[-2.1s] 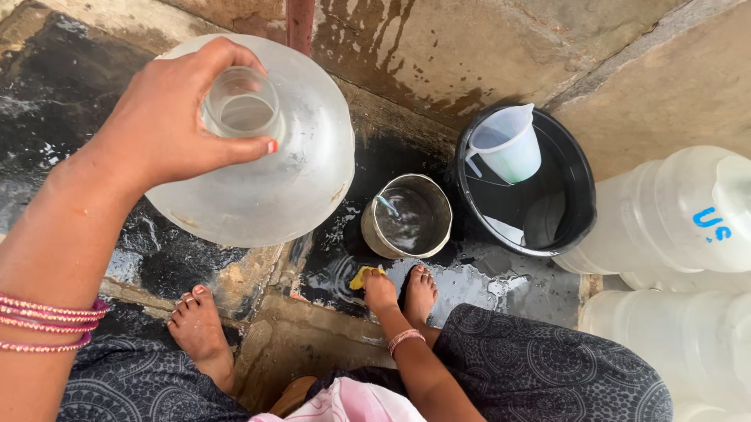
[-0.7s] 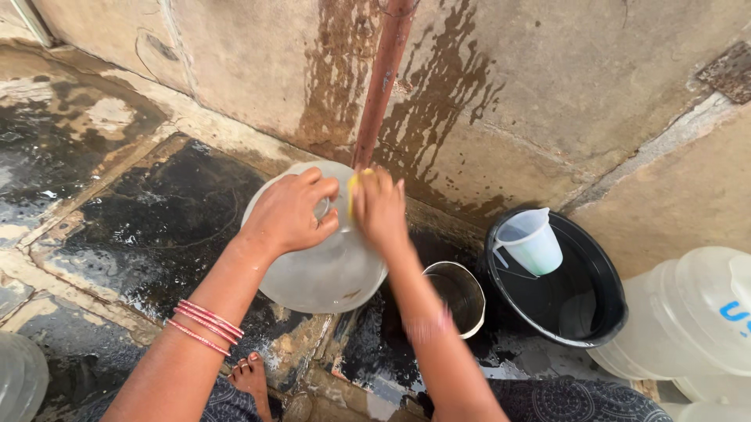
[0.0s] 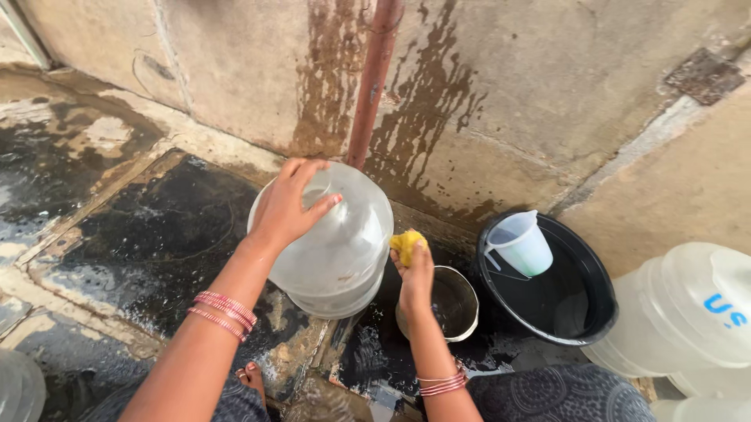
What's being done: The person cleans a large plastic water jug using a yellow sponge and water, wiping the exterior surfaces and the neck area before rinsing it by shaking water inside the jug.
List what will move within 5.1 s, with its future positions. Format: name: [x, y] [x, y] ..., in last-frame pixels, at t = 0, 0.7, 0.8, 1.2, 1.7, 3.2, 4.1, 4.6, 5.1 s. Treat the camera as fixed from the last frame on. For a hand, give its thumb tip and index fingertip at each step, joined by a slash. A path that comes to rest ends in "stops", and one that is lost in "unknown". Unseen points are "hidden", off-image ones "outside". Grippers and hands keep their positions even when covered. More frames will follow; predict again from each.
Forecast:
large clear plastic water jug: [325, 240] [335, 227] [335, 227] [335, 227] [335, 227] [337, 224] [319, 272] [307, 269] [290, 260]
yellow sponge: [406, 245] [411, 252] [414, 251] [393, 246] [398, 244] [401, 226] [374, 238] [348, 230] [360, 247]
left hand: [339, 199]/[327, 164] [378, 220]/[378, 172] [402, 250]/[404, 209] [381, 234]/[377, 221] [384, 222]/[382, 218] [365, 164]/[344, 143] [295, 194]/[283, 181] [272, 192]/[256, 182] [229, 188]/[211, 185]
right hand: [418, 240]/[412, 232] [421, 250]/[420, 242] [424, 248]/[425, 242] [404, 257]/[400, 253] [433, 245]/[429, 247] [396, 229]/[401, 223] [379, 250]/[375, 227] [367, 229]/[351, 214] [370, 245]/[363, 236]

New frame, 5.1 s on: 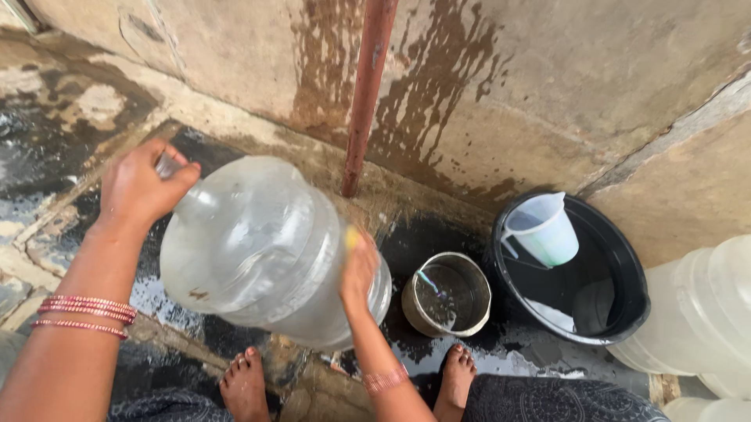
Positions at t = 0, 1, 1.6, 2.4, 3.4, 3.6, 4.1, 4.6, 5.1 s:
large clear plastic water jug: [270, 252] [252, 253] [244, 249] [251, 240] [278, 240] [277, 243] [303, 212] [308, 249] [298, 244]
yellow sponge: [351, 239] [334, 217] [355, 234] [389, 265] [322, 183] [291, 220] [352, 160] [327, 173] [359, 192]
left hand: [195, 172]/[176, 168] [154, 193]/[147, 194] [139, 182]/[130, 191] [143, 183]/[134, 193] [224, 168]/[190, 161] [221, 169]/[183, 161] [339, 130]/[328, 99] [327, 195]/[301, 160] [269, 178]/[251, 172]
right hand: [360, 238]/[357, 226] [346, 217]/[333, 215] [354, 246]/[359, 234] [380, 275]/[397, 259] [324, 214]/[330, 186] [265, 260]/[287, 215] [243, 252]/[254, 192] [297, 224]/[337, 168] [355, 213]/[367, 182]

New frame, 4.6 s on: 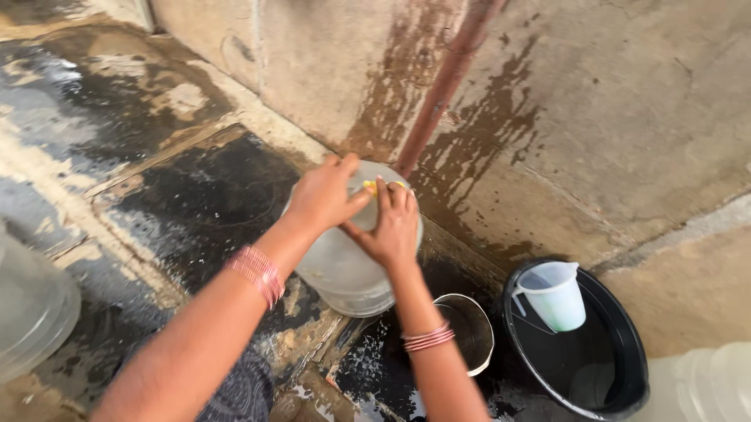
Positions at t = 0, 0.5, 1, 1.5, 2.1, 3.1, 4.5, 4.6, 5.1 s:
large clear plastic water jug: [350, 244] [341, 238] [319, 243] [316, 246] [292, 254] [293, 246] [337, 221] [336, 221] [331, 236]
yellow sponge: [375, 186] [399, 207] [355, 230] [365, 257] [388, 256] [368, 253] [341, 259] [345, 246] [299, 291]
left hand: [375, 202]/[358, 171] [331, 179]/[317, 173] [263, 183]/[257, 180] [272, 197]/[234, 178] [222, 209]/[206, 193] [224, 200]/[208, 194] [289, 184]/[263, 168] [289, 184]/[265, 169] [292, 180]/[258, 163]
right hand: [342, 223]/[384, 184] [393, 223]/[406, 200] [343, 253]/[367, 226] [362, 275]/[367, 249] [399, 255]/[385, 258] [370, 272]/[377, 254] [319, 289]/[349, 254] [318, 276]/[342, 244] [277, 334]/[287, 286]

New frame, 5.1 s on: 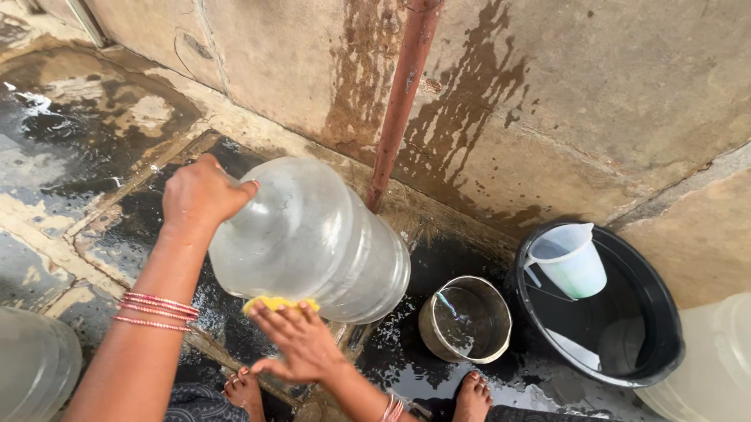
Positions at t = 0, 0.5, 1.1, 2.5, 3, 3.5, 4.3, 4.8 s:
large clear plastic water jug: [307, 241] [317, 236] [299, 226] [273, 252] [277, 250] [281, 248] [294, 249] [302, 244]
yellow sponge: [279, 306] [305, 179] [357, 268] [411, 271] [412, 272] [405, 261] [327, 194] [333, 210]
left hand: [254, 184]/[213, 169] [275, 172]/[258, 163] [236, 175]/[218, 167] [175, 196]/[161, 198] [175, 194]/[159, 196] [198, 204]/[158, 186] [229, 202]/[199, 187] [251, 195]/[226, 182]
right hand: [258, 357]/[266, 301] [265, 221]/[301, 178] [337, 281]/[366, 255] [424, 271]/[399, 265] [403, 283]/[418, 269] [400, 263]/[397, 261] [338, 194]/[329, 182] [325, 225]/[353, 196]

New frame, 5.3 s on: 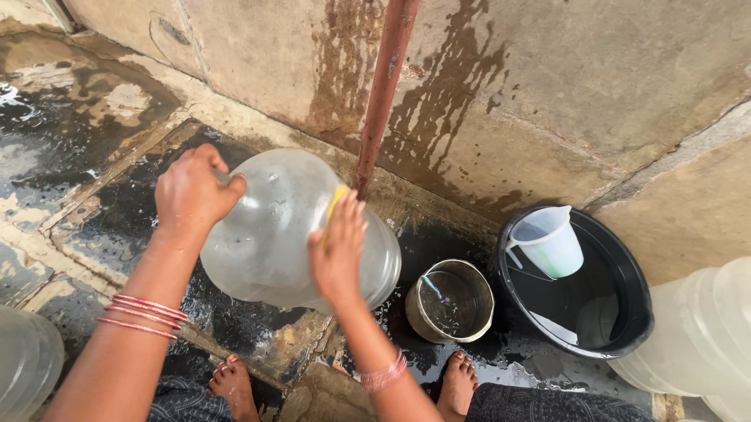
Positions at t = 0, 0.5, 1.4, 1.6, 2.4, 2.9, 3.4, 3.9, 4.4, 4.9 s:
large clear plastic water jug: [297, 233] [305, 234] [307, 225] [300, 232] [285, 234] [281, 229] [285, 233] [283, 233] [287, 223] [281, 230]
yellow sponge: [337, 203] [317, 177] [302, 252] [368, 243] [406, 251] [392, 250] [403, 241] [394, 263] [332, 258] [329, 230]
left hand: [242, 182]/[221, 173] [262, 181]/[241, 170] [253, 177]/[233, 169] [235, 185]/[215, 180] [199, 195]/[179, 196] [185, 190]/[168, 190] [196, 189]/[170, 178] [184, 194]/[158, 196] [189, 180]/[155, 182] [174, 179]/[138, 167]
right hand: [313, 223]/[347, 192] [336, 178]/[309, 163] [284, 301]/[298, 254] [364, 259]/[378, 233] [411, 255]/[405, 256] [379, 265]/[393, 246] [403, 246]/[395, 244] [390, 270]/[405, 256] [311, 273]/[341, 247] [400, 256]/[384, 254]

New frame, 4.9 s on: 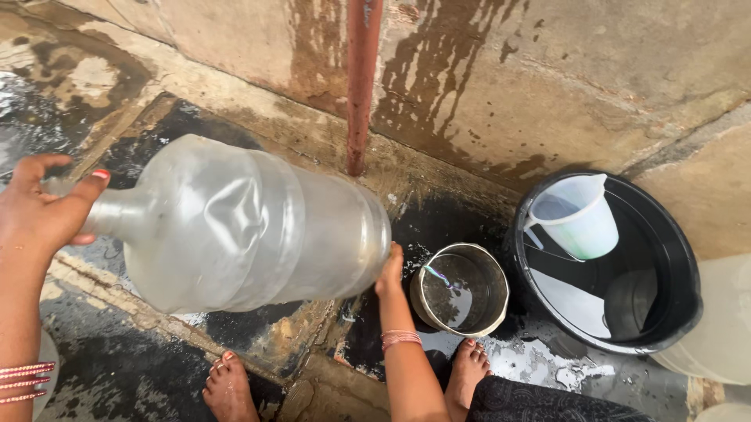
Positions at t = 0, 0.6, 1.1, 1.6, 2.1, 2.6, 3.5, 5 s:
large clear plastic water jug: [246, 227] [243, 244] [236, 246] [232, 269] [247, 243] [251, 230] [249, 231] [256, 228]
yellow sponge: [294, 232] [274, 185] [277, 229] [229, 150] [237, 204] [261, 263] [306, 247] [275, 245]
left hand: [100, 179]/[56, 165] [133, 191]/[116, 178] [129, 179]/[110, 173] [174, 181]/[157, 175] [177, 165]/[157, 163] [153, 158]/[130, 155] [104, 190]/[95, 192] [139, 175]/[123, 168]
right hand: [396, 244]/[380, 240] [284, 207]/[280, 182] [280, 260]/[274, 240] [216, 180]/[221, 149] [238, 254]/[228, 223] [234, 303]/[244, 272] [286, 276]/[317, 238] [251, 313]/[273, 239]

